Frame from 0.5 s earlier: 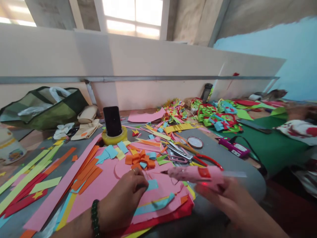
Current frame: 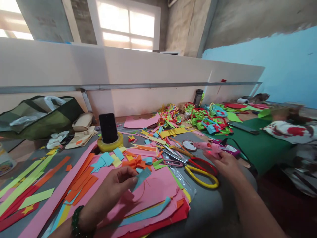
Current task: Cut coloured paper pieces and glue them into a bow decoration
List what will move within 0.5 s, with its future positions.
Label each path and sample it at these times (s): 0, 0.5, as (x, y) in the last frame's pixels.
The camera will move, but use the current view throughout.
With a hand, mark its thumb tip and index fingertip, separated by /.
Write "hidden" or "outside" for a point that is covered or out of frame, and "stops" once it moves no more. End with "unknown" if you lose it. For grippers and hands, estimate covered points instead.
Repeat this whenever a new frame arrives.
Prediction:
left hand: (141, 178)/(138, 180) (137, 172)/(133, 175)
right hand: (203, 152)/(209, 159) (206, 165)/(207, 163)

